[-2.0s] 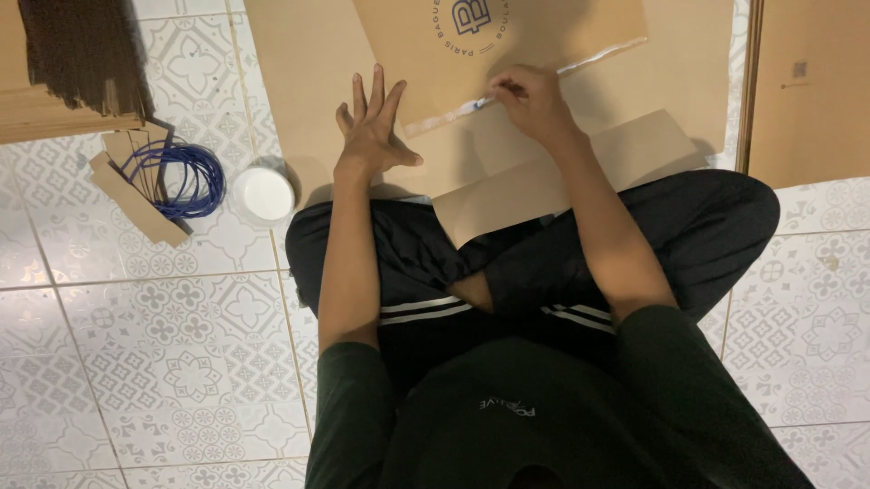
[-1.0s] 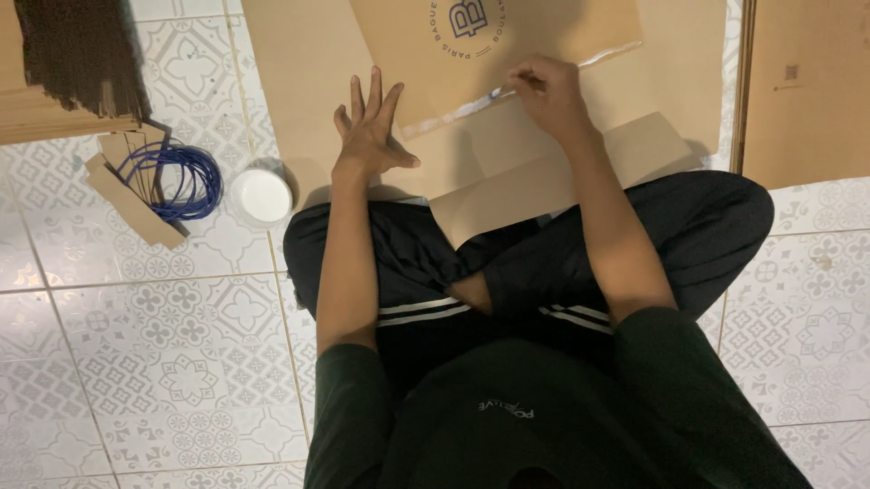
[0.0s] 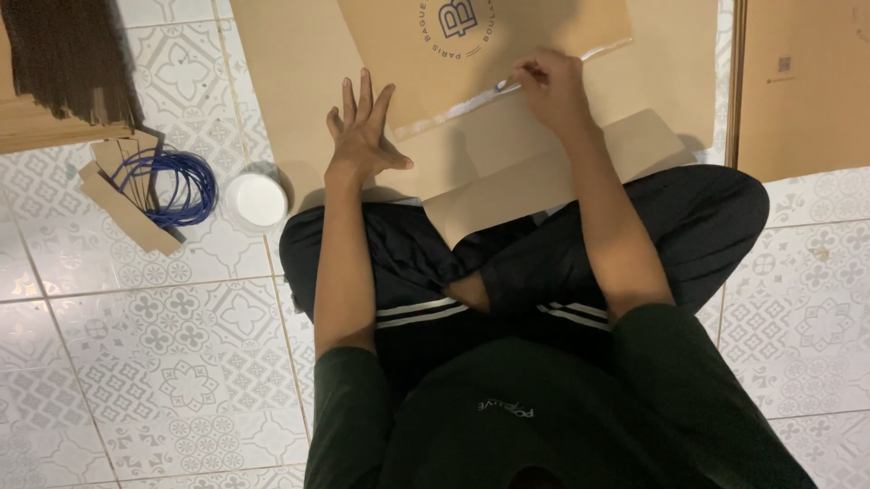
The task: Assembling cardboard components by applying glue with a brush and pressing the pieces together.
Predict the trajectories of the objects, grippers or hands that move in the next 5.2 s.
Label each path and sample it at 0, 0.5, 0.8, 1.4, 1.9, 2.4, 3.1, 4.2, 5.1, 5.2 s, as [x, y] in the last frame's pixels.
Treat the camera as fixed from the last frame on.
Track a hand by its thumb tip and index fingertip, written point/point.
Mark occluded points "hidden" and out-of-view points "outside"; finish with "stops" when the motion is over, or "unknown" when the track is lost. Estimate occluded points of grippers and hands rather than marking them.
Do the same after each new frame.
small glue brush with blue tip: [517, 77] [514, 83] [521, 79] [477, 99] [477, 98] [425, 114] [411, 122] [456, 77] [459, 102] [458, 93]
left hand: [404, 173]/[389, 89] [403, 173]/[389, 89] [403, 174]/[389, 89] [405, 174]/[392, 89] [405, 173]/[392, 88] [411, 168]/[396, 85] [413, 169]/[400, 85] [420, 164]/[392, 102] [440, 220]/[465, 213] [440, 222]/[464, 215]
right hand: [516, 74]/[514, 65] [515, 80]/[514, 71] [522, 74]/[519, 70] [470, 98]/[471, 94] [477, 95]/[475, 89] [428, 116]/[424, 113] [415, 123]/[412, 122] [464, 77]/[462, 73] [454, 97]/[453, 99] [455, 93]/[455, 92]

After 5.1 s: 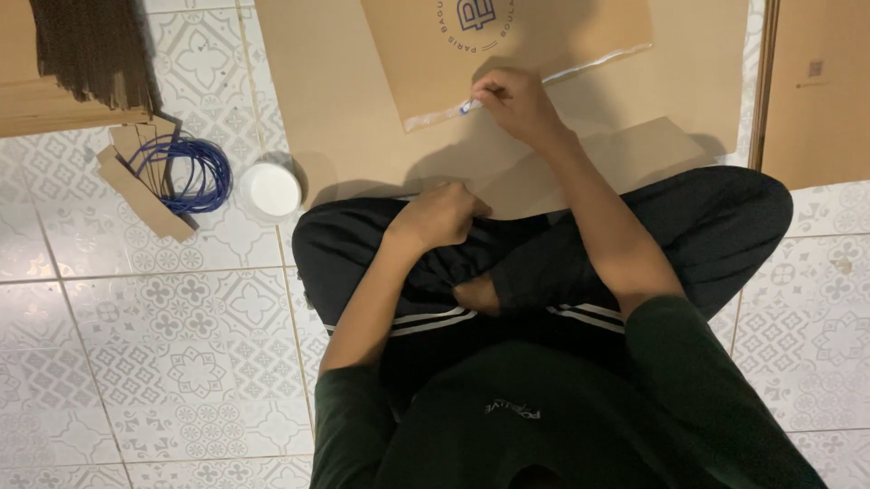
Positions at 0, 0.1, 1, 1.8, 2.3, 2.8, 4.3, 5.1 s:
small glue brush with blue tip: [481, 99] [481, 91] [479, 91] [480, 97] [510, 74] [493, 91] [506, 87] [512, 83]
brown paper bag sheet with printed logo: [526, 83] [525, 83] [511, 90] [492, 95] [480, 95] stops
left hand: [459, 219]/[484, 213] [459, 221]/[483, 215] [439, 224]/[453, 219] [418, 226]/[428, 220] [470, 242]/[466, 186] [493, 192]/[484, 176] [460, 185]/[452, 156] [461, 187]/[454, 153]
right hand: [477, 94]/[476, 97] [478, 90]/[478, 89] [478, 89]/[477, 86] [477, 96]/[474, 94] [511, 74]/[510, 65] [491, 91]/[489, 86] [505, 85]/[504, 81] [515, 80]/[511, 74]

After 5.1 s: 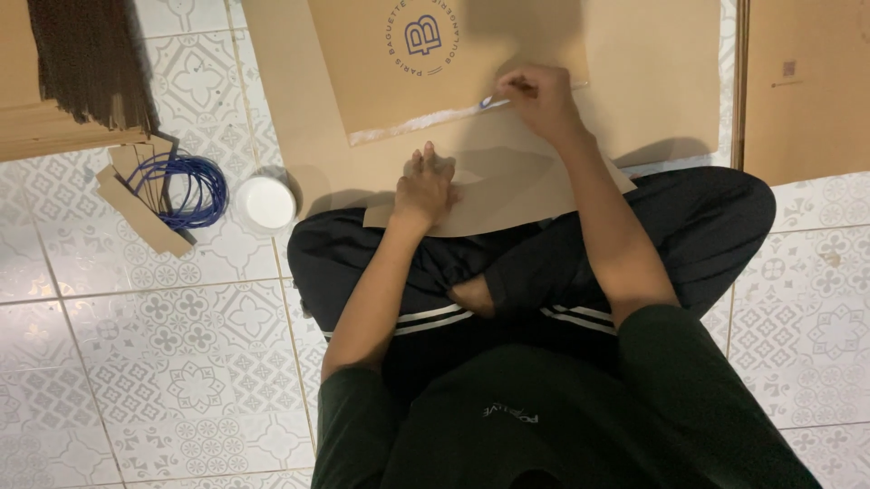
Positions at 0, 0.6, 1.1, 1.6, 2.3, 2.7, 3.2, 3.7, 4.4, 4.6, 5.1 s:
small glue brush with blue tip: [500, 92] [507, 91] [517, 83] [515, 92] [528, 85] [537, 77] [539, 80] [537, 86] [547, 80] stops
brown paper bag sheet with printed logo: [466, 106] [466, 106] [466, 106] [466, 106] [466, 106] [466, 106] [466, 106] [466, 106] [466, 102] [459, 103] [448, 106]
left hand: [455, 194]/[447, 161] [456, 192]/[446, 159] [454, 193]/[446, 159] [454, 192]/[445, 159] [453, 194]/[444, 159] [454, 192]/[443, 160] [453, 192]/[443, 159] [453, 192]/[442, 159] [451, 192]/[441, 165] [445, 193]/[433, 164] [437, 194]/[426, 166]
right hand: [502, 89]/[499, 84] [509, 89]/[505, 83] [518, 81]/[516, 73] [515, 88]/[513, 84] [530, 81]/[527, 72] [540, 70]/[538, 65] [541, 75]/[539, 69] [537, 81]/[537, 73] [548, 74]/[547, 68] stops

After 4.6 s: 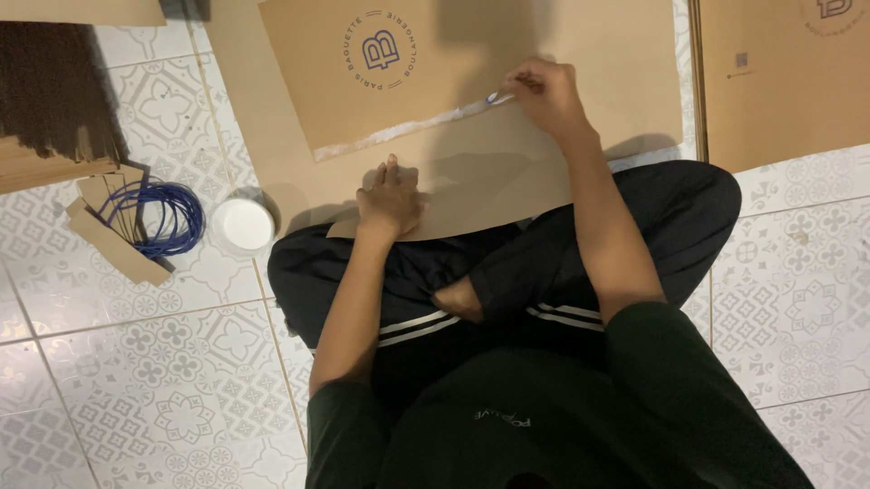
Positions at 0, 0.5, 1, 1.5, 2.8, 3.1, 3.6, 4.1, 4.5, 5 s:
small glue brush with blue tip: [508, 88] [509, 84] [507, 93] [517, 81] [524, 84] [529, 83] [543, 74] [568, 27] [616, 1] [541, 93]
right hand: [508, 84]/[508, 79] [506, 81]/[505, 73] [504, 87]/[503, 82] [517, 76]/[515, 74] [524, 79]/[524, 77] [533, 78]/[529, 72] [549, 67]/[545, 64] [583, 24]/[590, 23] [629, 25]/[636, 1] [551, 96]/[546, 88]

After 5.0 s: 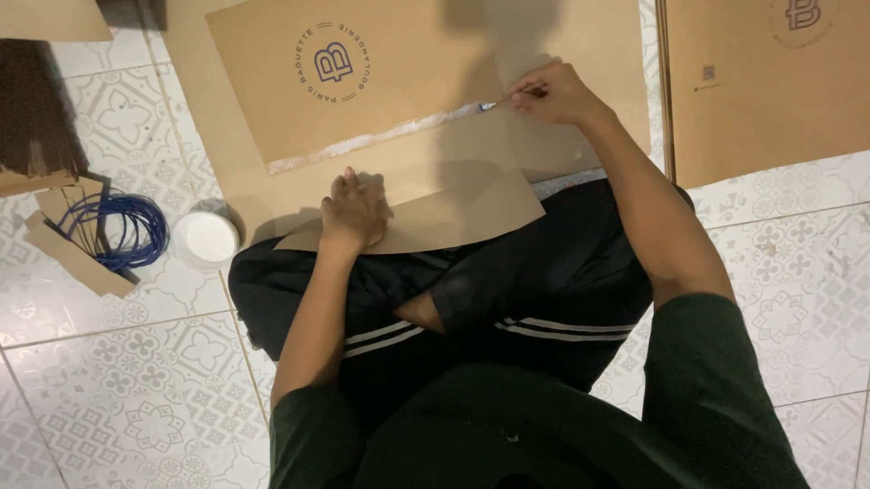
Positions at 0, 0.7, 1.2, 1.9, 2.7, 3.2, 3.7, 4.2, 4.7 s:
small glue brush with blue tip: [506, 99] [505, 96] [506, 96] [507, 97] [510, 97] [519, 86] [535, 76] [499, 84] [497, 87]
right hand: [515, 103]/[510, 95] [528, 96]/[517, 97] [524, 95]/[520, 96] [529, 95]/[525, 102] [529, 93]/[529, 98] [539, 81]/[540, 90] [542, 77]/[534, 70] [503, 79]/[503, 59] [497, 80]/[497, 72]

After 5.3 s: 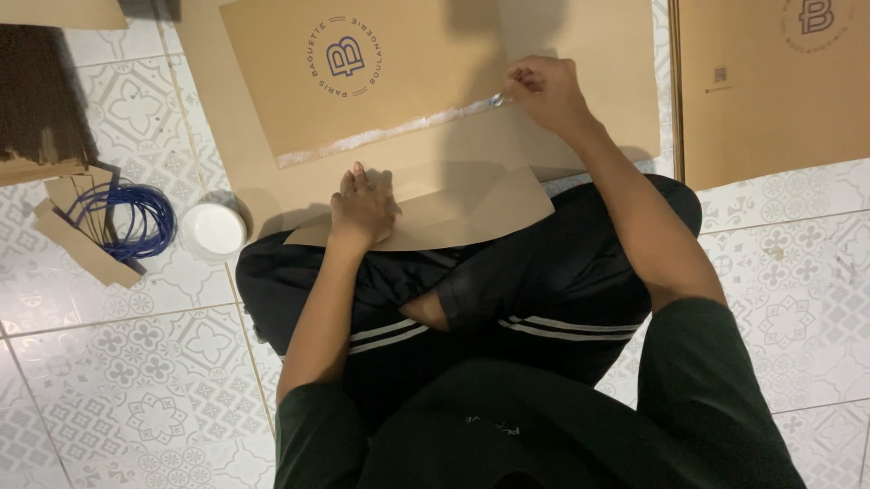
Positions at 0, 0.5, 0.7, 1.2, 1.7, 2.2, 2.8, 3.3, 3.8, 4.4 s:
small glue brush with blue tip: [510, 88] [511, 89] [514, 82] [516, 86] [521, 82] [529, 77] [529, 77] [535, 53] [365, 129] [230, 220]
left hand: [395, 212]/[382, 174] [394, 214]/[383, 175] [396, 214]/[383, 175] [395, 214]/[382, 175] [395, 215]/[383, 174] [395, 215]/[383, 174] [396, 214]/[384, 175] [412, 207]/[401, 173] [435, 187]/[426, 168] [342, 279]/[324, 250]
right hand: [506, 86]/[506, 75] [507, 87]/[508, 80] [517, 75]/[517, 67] [518, 85]/[514, 76] [523, 80]/[521, 71] [529, 75]/[528, 66] [532, 73]/[531, 67] [545, 48]/[548, 41] [369, 129]/[369, 114] [249, 211]/[233, 175]

